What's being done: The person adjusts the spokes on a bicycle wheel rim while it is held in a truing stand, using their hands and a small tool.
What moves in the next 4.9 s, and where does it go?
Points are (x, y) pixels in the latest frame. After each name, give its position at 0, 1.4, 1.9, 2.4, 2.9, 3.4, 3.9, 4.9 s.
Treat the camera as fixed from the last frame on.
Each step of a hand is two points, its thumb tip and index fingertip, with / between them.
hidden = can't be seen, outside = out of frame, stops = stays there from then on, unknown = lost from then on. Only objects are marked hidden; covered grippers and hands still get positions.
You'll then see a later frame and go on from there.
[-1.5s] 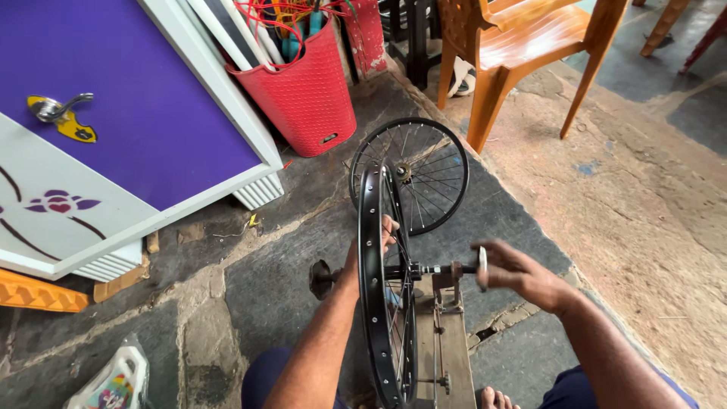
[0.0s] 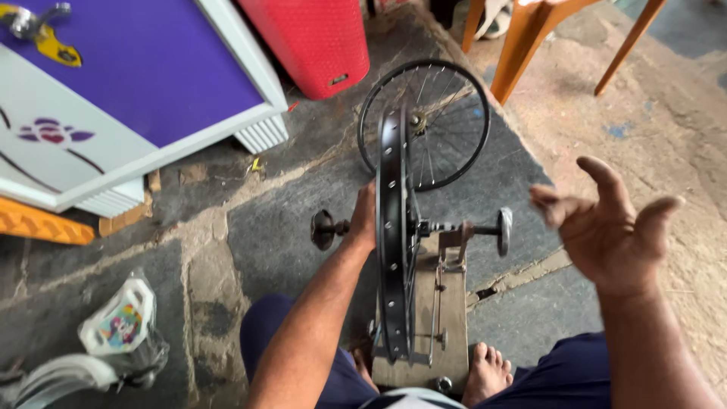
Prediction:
black spoked bicycle wheel: (400, 233) outside outside stops
black spoked bicycle wheel with brass sprocket: (423, 124) (423, 124) (423, 124) (423, 124) (400, 101) (400, 115) (375, 196) outside
left hand: (401, 189)/(405, 191) (342, 211)/(325, 187) (337, 214)/(323, 200) (347, 220)/(325, 212) (350, 223)/(328, 208) (357, 230)/(338, 219) (367, 232)/(348, 230) (365, 322)/(345, 255)
right hand: (597, 199)/(534, 179) outside unknown

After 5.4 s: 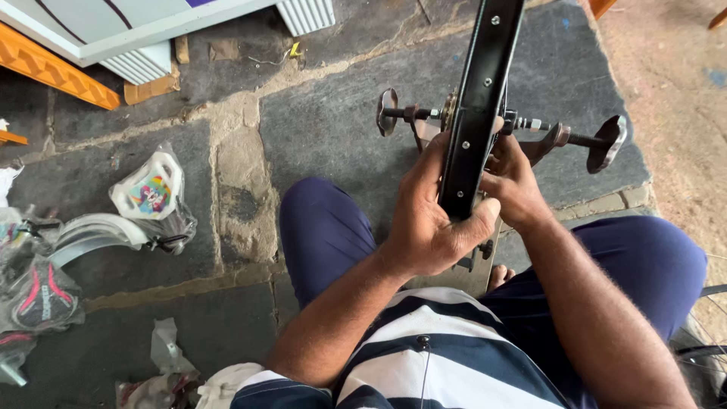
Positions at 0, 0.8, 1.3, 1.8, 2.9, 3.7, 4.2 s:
black spoked bicycle wheel with brass sprocket: (477, 114) (501, 127) (492, 137) (501, 136) (480, 145) (470, 147) (472, 148)
truing stand clamp screw with round metal knob: (607, 143) (607, 143) (607, 143) (607, 143) (607, 143) (579, 178) (575, 173)
left hand: (491, 202)/(484, 133) (469, 149)/(462, 103) (443, 138)/(446, 121) (440, 135)/(441, 124) (474, 143)/(464, 142) (468, 140)/(457, 140) (470, 138)/(458, 141)
right hand: (469, 172)/(480, 131) (492, 162)/(484, 158) (486, 175)/(490, 174) (485, 173)/(491, 168) (465, 190)/(473, 192) (580, 197)/(595, 151) (607, 161)/(601, 146)

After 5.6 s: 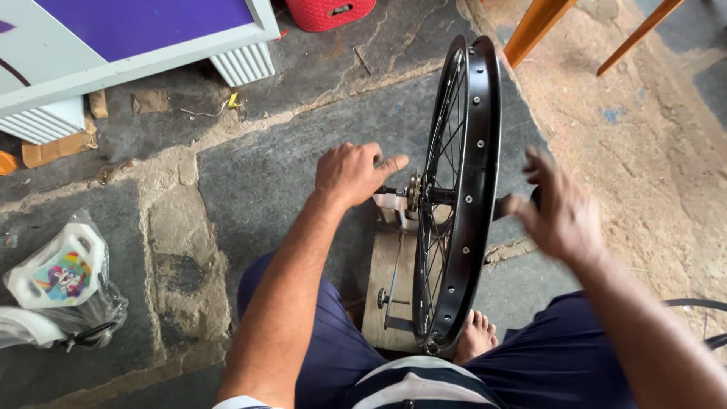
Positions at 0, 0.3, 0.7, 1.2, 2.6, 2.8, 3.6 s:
truing stand clamp screw with round metal knob: (537, 202) (536, 187) (550, 186) (528, 179) (524, 170) (527, 181) (526, 202)
left hand: (405, 163)/(374, 167) (403, 151)/(374, 154) (402, 150)/(374, 155) (405, 143)/(372, 147) (396, 149)/(366, 153) (397, 148)/(365, 150) (397, 164)/(365, 164)
right hand: (502, 199)/(535, 147) (544, 172)/(550, 164) (534, 163)/(548, 165) (511, 176)/(527, 163) (511, 160)/(522, 159) (521, 165)/(526, 164) (509, 178)/(515, 184)

